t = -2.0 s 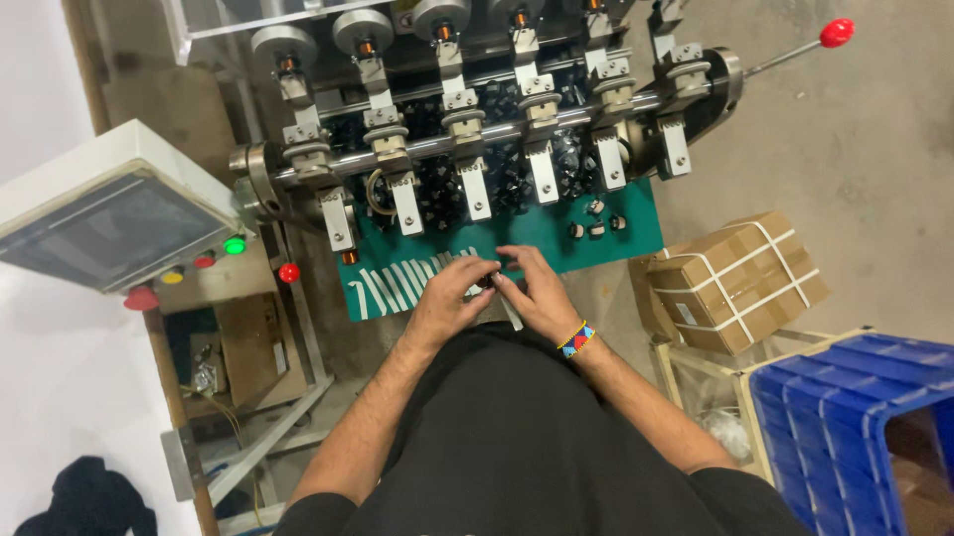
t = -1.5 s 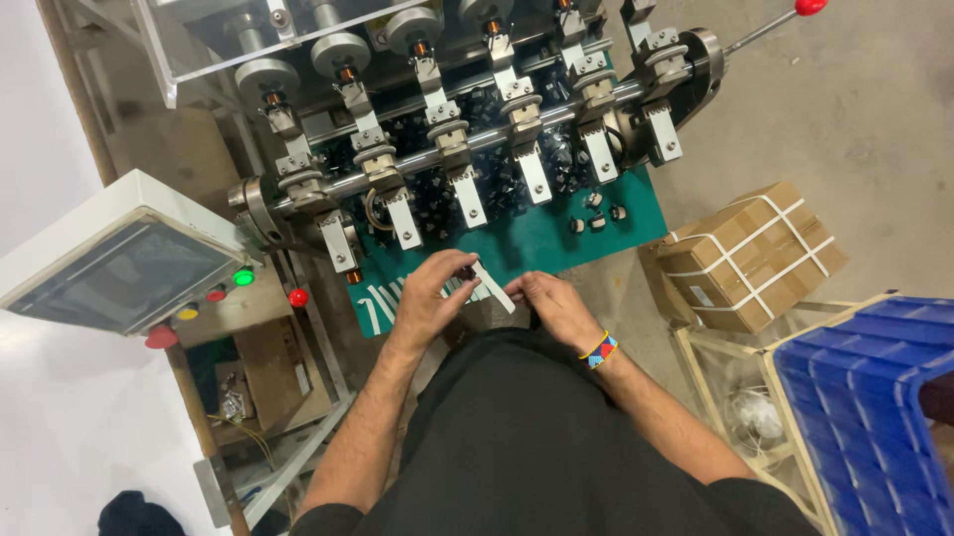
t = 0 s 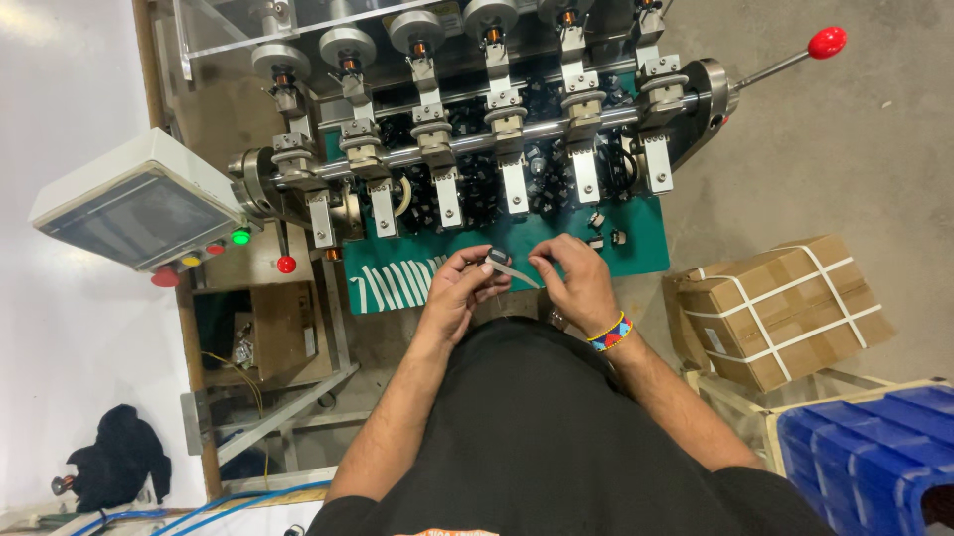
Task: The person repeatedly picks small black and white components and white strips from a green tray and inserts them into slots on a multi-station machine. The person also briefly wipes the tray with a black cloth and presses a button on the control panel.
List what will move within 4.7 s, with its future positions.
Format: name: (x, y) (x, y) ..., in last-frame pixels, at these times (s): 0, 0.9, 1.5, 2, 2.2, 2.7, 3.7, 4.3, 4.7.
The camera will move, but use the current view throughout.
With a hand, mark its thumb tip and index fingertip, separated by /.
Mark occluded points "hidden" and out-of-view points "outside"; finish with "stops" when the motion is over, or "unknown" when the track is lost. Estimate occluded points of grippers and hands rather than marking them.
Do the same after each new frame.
small black coil bobbin: (498, 258) (476, 255) (466, 262) (484, 278) (505, 283) (534, 288) hidden hidden hidden
white tape strip: (514, 272) (496, 271) (472, 276) (486, 277) (510, 277) (543, 289) hidden hidden hidden
black bobbin with copper winding: (332, 255) (332, 255) (332, 255) (332, 255) (332, 255) (332, 255) (332, 255) (350, 287) (424, 293)
left hand: (484, 267)/(488, 251) (469, 273)/(466, 251) (460, 277)/(460, 255) (476, 282)/(492, 266) (504, 301)/(503, 252) (544, 293)/(526, 248) (318, 243)/(319, 244) (369, 291)/(362, 274) (419, 306)/(426, 280)
right hand: (533, 260)/(535, 258) (471, 308)/(478, 307) (482, 289)/(491, 290) (500, 275)/(500, 263) (529, 266)/(527, 260) (544, 281)/(540, 274) (433, 275)/(438, 254) (366, 270)/(370, 296) (447, 278)/(443, 317)

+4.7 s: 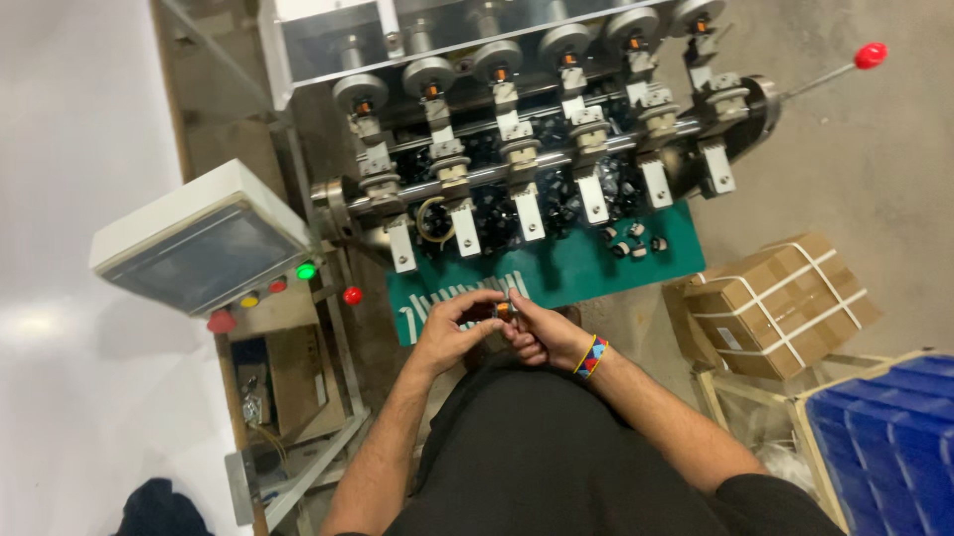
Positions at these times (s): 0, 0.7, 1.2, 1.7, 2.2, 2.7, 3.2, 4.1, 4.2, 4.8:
black bobbin with copper winding: (504, 310) (565, 271) (503, 330) (499, 322) (509, 295) (493, 295) (523, 304) (611, 299) (617, 306) hidden
white tape strip: (520, 284) hidden hidden (517, 336) (529, 309) (508, 307) (520, 305) (605, 307) (609, 311) hidden
left hand: (492, 325)/(495, 298) (554, 286)/(547, 263) (512, 334)/(494, 314) (511, 336)/(498, 312) (515, 308)/(511, 281) (498, 308)/(497, 284) (505, 306)/(522, 295) (602, 304)/(589, 285) (610, 298)/(588, 286) (579, 252)/(541, 205)
right hand: (515, 295)/(516, 334) (573, 300)/(572, 309) (517, 280)/(515, 264) (524, 329)/(519, 315) (539, 336)/(540, 338) (525, 326)/(529, 328) (539, 305)/(540, 295) (623, 311)/(615, 290) (621, 311)/(619, 297) (647, 284)/(650, 279)

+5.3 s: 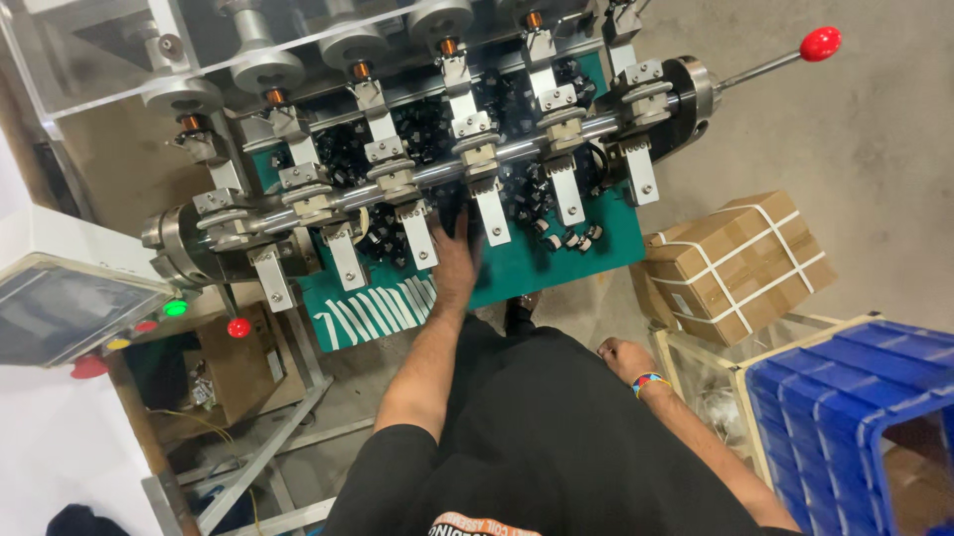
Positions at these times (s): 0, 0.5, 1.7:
left hand: (487, 229)/(464, 197) (491, 239)/(473, 207) (471, 264)/(497, 266)
right hand: (592, 343)/(592, 341) (596, 350)/(592, 348) (498, 267)/(503, 253)

